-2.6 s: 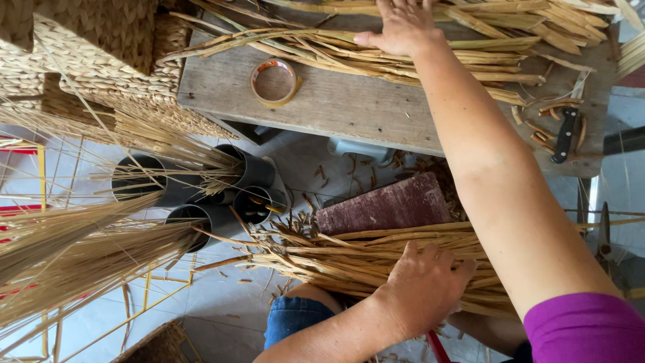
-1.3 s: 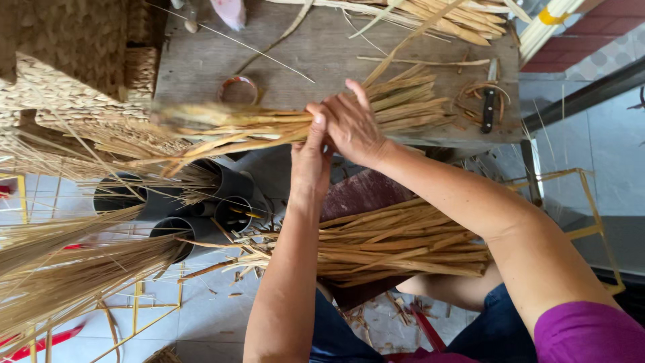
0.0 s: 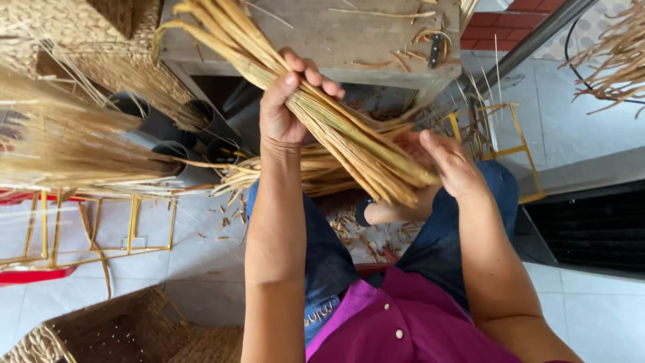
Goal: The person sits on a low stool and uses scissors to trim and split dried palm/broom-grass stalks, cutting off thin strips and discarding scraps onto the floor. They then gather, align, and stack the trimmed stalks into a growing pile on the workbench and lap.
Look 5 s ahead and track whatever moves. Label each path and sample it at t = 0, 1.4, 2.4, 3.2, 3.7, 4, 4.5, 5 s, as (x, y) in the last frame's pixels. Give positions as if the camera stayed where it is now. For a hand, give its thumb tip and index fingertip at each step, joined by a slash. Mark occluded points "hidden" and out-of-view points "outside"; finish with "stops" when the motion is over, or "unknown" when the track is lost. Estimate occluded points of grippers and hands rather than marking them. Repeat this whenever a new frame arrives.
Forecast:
bundle of dried stalks: (307, 106) (362, 126) (369, 119) (371, 110) (365, 105) (365, 108) (359, 110) (354, 109)
left hand: (293, 76)/(297, 66) (382, 116)/(385, 93) (357, 80)/(369, 76) (355, 88)/(351, 63) (361, 88)/(354, 61) (342, 82)/(347, 59) (352, 84)/(345, 65) (351, 84)/(339, 65)
right hand: (421, 135)/(403, 139) (410, 64)/(405, 69) (435, 114)/(410, 102) (483, 155)/(485, 107) (423, 146)/(443, 137) (434, 153)/(449, 154) (438, 163)/(443, 161) (408, 160)/(421, 150)

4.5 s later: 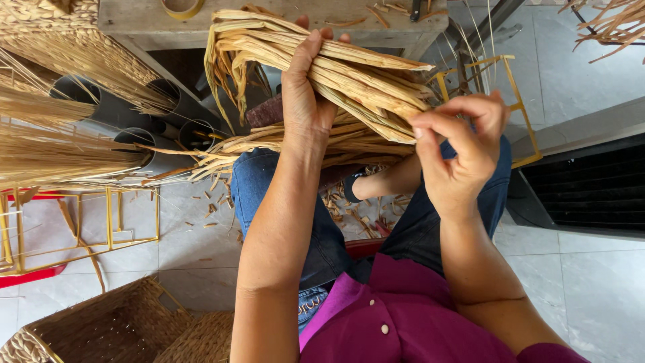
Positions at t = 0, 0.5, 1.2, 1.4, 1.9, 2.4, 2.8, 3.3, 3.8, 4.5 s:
bundle of dried stalks: (322, 69) (318, 68) (312, 69) (316, 72) (322, 80) (319, 84) (317, 55) (282, 89) (284, 134) (311, 133)
left hand: (313, 38)/(305, 16) (312, 38)/(299, 17) (298, 39)/(291, 18) (301, 42)/(289, 7) (311, 50)/(302, 1) (315, 51)/(301, 2) (360, 66)/(341, 11) (197, 53)/(192, 19) (195, 146)/(199, 139) (362, 167)/(362, 100)
right hand: (418, 125)/(421, 122) (385, 125)/(398, 111) (414, 135)/(418, 127) (456, 149)/(478, 94) (418, 112)/(431, 104) (460, 116)/(455, 71) (347, 143)/(358, 86) (385, 135)/(381, 105) (395, 137)/(392, 118) (379, 142)/(378, 123)

